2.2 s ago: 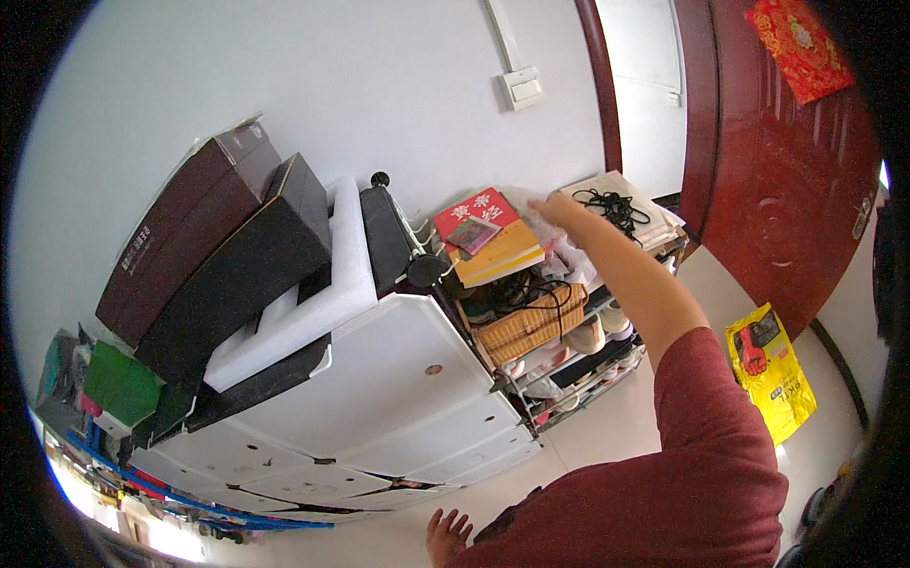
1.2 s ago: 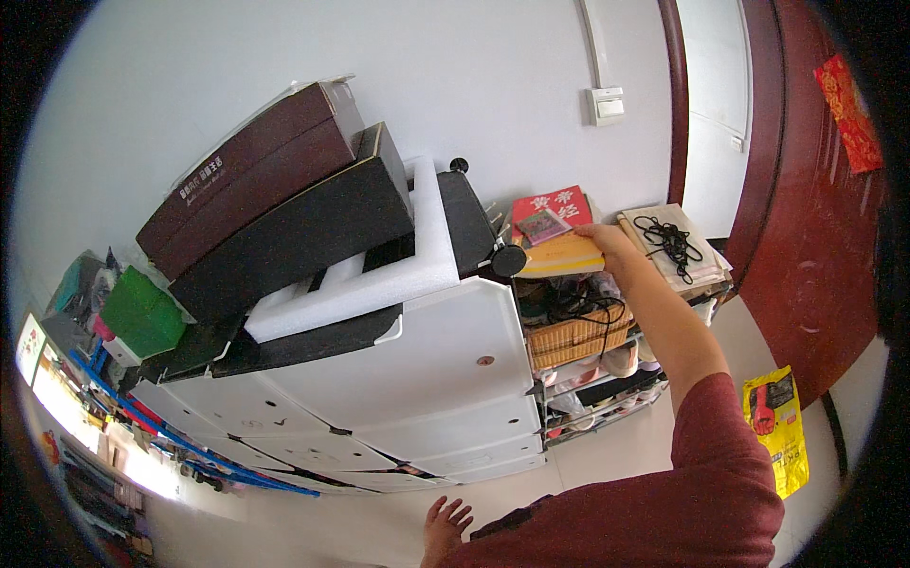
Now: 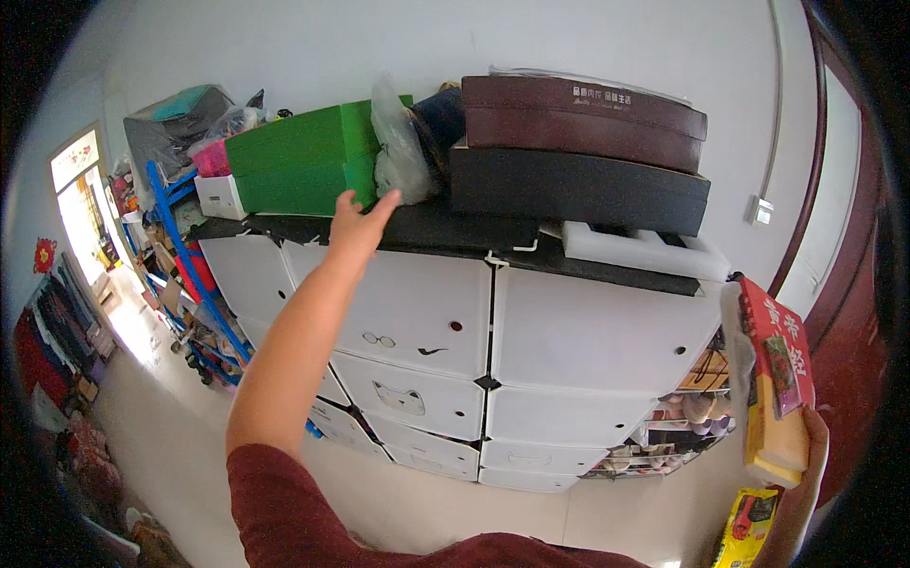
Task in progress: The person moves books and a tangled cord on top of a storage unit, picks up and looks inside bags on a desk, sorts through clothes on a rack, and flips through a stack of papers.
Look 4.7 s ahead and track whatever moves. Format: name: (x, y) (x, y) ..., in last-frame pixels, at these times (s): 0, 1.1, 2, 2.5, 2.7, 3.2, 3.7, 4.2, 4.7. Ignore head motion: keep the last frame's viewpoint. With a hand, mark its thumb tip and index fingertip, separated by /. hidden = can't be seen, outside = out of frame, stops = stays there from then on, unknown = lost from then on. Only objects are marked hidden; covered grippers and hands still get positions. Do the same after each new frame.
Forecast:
stack of red and yellow books with seed packet: (775, 381) (416, 270) (414, 228) (394, 219) (386, 215) (391, 204) (401, 204) stops
clear plastic bag with grey contents: (401, 153) (392, 117) (393, 142) (391, 137) (398, 139) (384, 147) (397, 144) stops
thin white string: hidden hidden hidden hidden hidden (410, 241) (419, 276) hidden hidden
left hand: (393, 198)/(363, 194) (408, 158)/(431, 134) (407, 124)/(423, 123) (407, 132)/(415, 131) (413, 114)/(423, 114) (393, 161)/(416, 144) (411, 311)/(413, 296) (412, 343)/(424, 356) (572, 498)/(604, 465)
right hand: (813, 415)/(803, 401) (454, 259)/(446, 270) (436, 203)/(436, 217) (414, 209)/(434, 197) (395, 244)/(402, 224) (424, 204)/(419, 200) (389, 338)/(387, 342) (537, 450)/(531, 451) (657, 496)/(651, 495)

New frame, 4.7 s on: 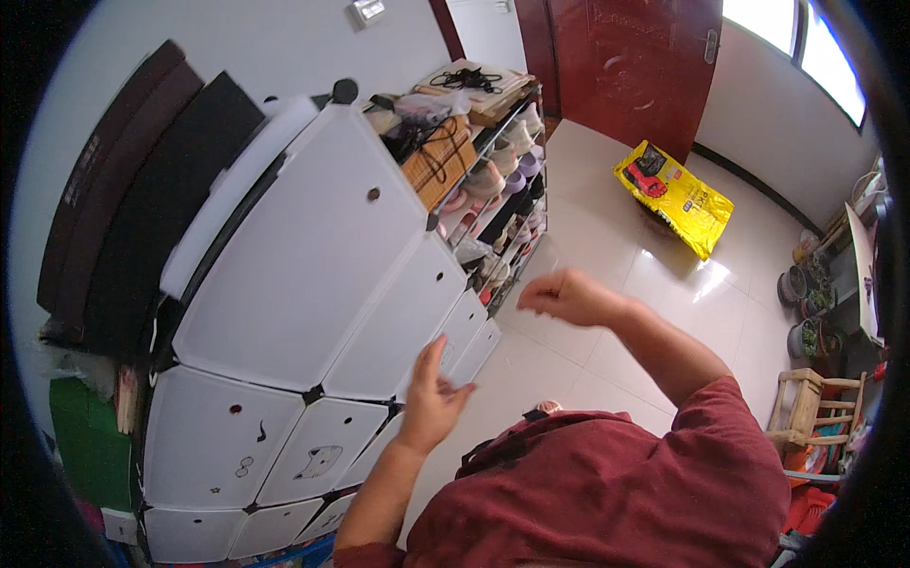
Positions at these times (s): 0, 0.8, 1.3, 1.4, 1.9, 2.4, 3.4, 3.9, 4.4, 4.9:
thin white string: hidden (552, 227) (452, 193) (471, 208) (500, 262) (497, 264) hidden hidden hidden (501, 268)
loose black cord: (431, 145) (431, 145) (431, 145) (431, 145) (425, 149) (399, 123) (395, 120) (395, 120) (395, 120) hidden
tangled black cord bundle: (466, 80) (466, 80) (466, 80) (466, 80) (466, 80) (466, 80) (466, 80) (462, 86) (386, 76) (391, 134)
left hand: (469, 388)/(449, 343) (536, 222)/(542, 228) (463, 184)/(461, 177) (471, 203)/(470, 198) (473, 249)/(473, 246) (472, 254)/(473, 252) (499, 263)/(486, 250) (480, 285)/(481, 283) (495, 271)/(494, 267) (491, 262)/(491, 258)
right hand: (528, 304)/(523, 308) (546, 236)/(525, 220) (414, 80)/(418, 87) (376, 75)/(378, 81) (419, 144)/(412, 150) (385, 111)/(375, 111) (401, 100)/(390, 90) (472, 92)/(471, 84) (392, 52)/(383, 55) (416, 98)/(406, 99)

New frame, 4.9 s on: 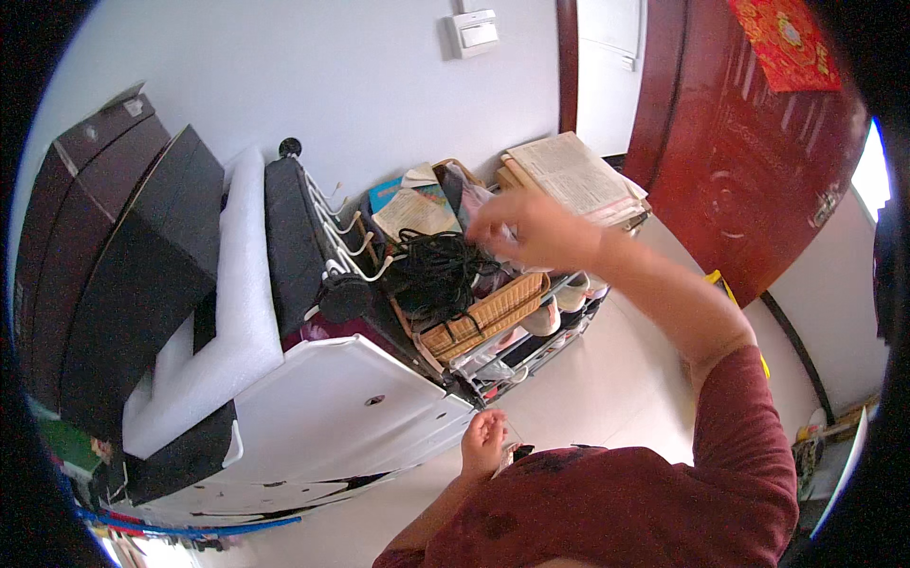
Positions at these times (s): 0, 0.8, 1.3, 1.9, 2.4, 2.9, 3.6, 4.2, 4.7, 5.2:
left hand: (502, 424)/(503, 418) (527, 429)/(530, 420) (601, 423)/(603, 420) (727, 447)/(727, 447) (788, 438)/(788, 440) (814, 458)/(814, 459) (832, 463)/(831, 464) (828, 471)/(827, 471) unknown
right hand: (490, 242)/(475, 235) (425, 334)/(432, 334) unknown

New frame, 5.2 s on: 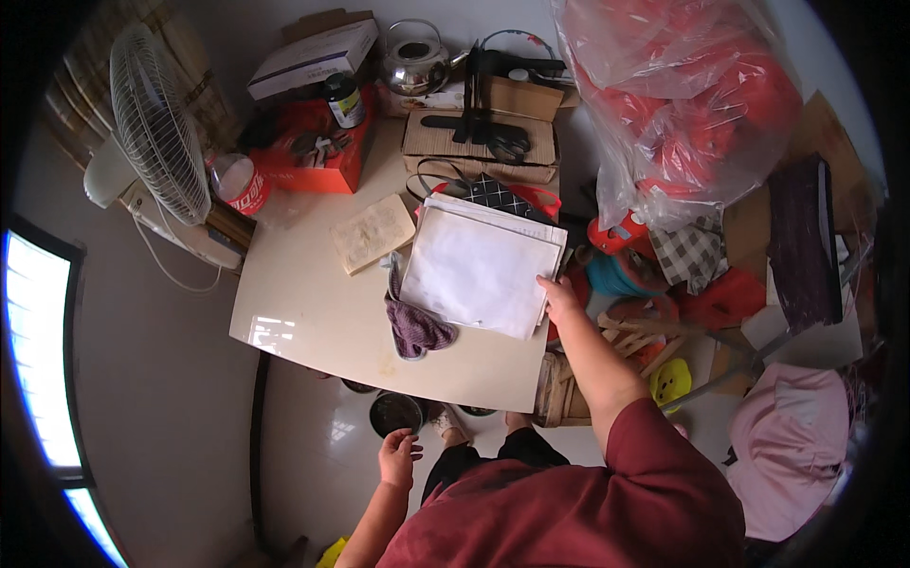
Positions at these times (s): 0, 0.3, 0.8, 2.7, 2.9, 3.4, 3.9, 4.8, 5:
stack of white papers: (483, 267) (478, 268) (478, 270) (330, 336) stops
black diamond-pattern tote bag: (498, 196) (498, 196) (498, 196) (480, 231) (475, 228) (451, 316) (465, 336) (488, 358) (504, 350)
left hand: (411, 437)/(411, 431) (448, 442)/(447, 437) (429, 414)/(429, 408) (386, 380)/(365, 368) (415, 354)/(404, 338) (429, 341)/(426, 321) (445, 365)/(447, 352) (477, 360)/(479, 346) (490, 359)/(489, 345)
right hand: (536, 277)/(551, 272) (529, 281)/(540, 276) (524, 283)/(522, 285) (537, 243)/(544, 239) (533, 262)/(538, 256) (519, 317)/(529, 280) (496, 265)/(495, 251) (485, 370)/(501, 328) (505, 359)/(507, 343)

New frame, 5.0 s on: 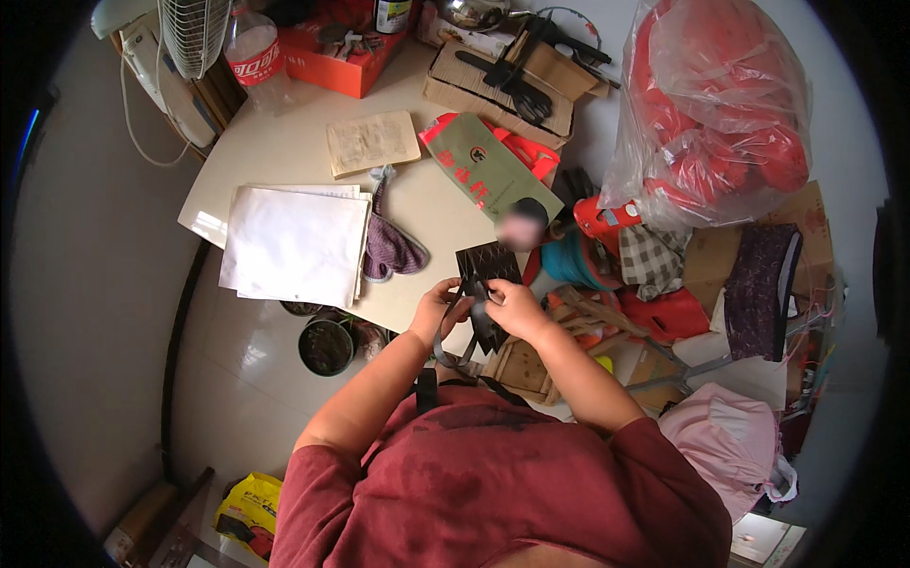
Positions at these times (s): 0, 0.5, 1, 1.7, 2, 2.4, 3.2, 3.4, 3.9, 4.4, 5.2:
black diamond-pattern tote bag: (491, 291) (494, 279) (489, 273) (501, 239) (490, 249) (506, 254) (495, 242) (499, 243) (492, 237) (474, 266) (466, 277)
left hand: (469, 299)/(467, 286) (446, 284)/(449, 286) (431, 277)/(435, 277) (428, 268)/(406, 254) (462, 272)/(418, 242) (449, 286)/(448, 257) (462, 281)/(439, 257) (475, 283)/(446, 254) (441, 293)/(407, 275) (450, 306)/(460, 275) (424, 328)/(439, 311)
right hand: (484, 301)/(486, 287) (544, 271)/(550, 274) (543, 265)/(543, 270) (569, 237)/(560, 223) (559, 243)/(550, 231) (570, 248)/(559, 237) (595, 251)/(576, 253) (577, 252)/(562, 258) (549, 255)/(555, 258) (498, 318)/(513, 272) (530, 274)/(531, 267)

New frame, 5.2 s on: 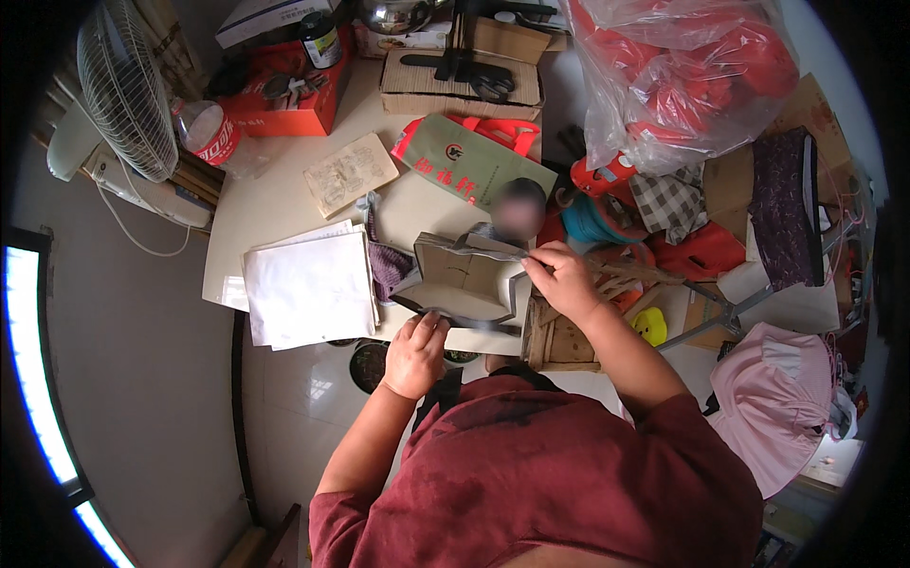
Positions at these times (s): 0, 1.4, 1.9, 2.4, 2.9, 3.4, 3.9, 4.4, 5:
black diamond-pattern tote bag: (464, 284) (474, 244) (470, 250) (484, 254) (476, 272) (459, 255) (435, 315) (410, 311) (381, 277)
green and red tote bag: (473, 170) (473, 170) (473, 170) (473, 170) (473, 170) (473, 170) (473, 170) (476, 168) (432, 257)
left hand: (438, 342)/(446, 323) (446, 281)/(447, 256) (429, 308)/(426, 286) (451, 309)/(435, 277) (474, 309)/(443, 278) (435, 299)/(410, 284) (418, 337)/(409, 322) (390, 340)/(387, 329) (418, 294)/(430, 283)
right hand: (527, 264)/(527, 256) (525, 241)/(529, 229) (556, 230)/(557, 231) (559, 241)/(562, 243) (542, 258)/(542, 261) (542, 246)/(559, 248) (489, 260)/(488, 259) (523, 208)/(531, 209) (493, 334)/(490, 325)

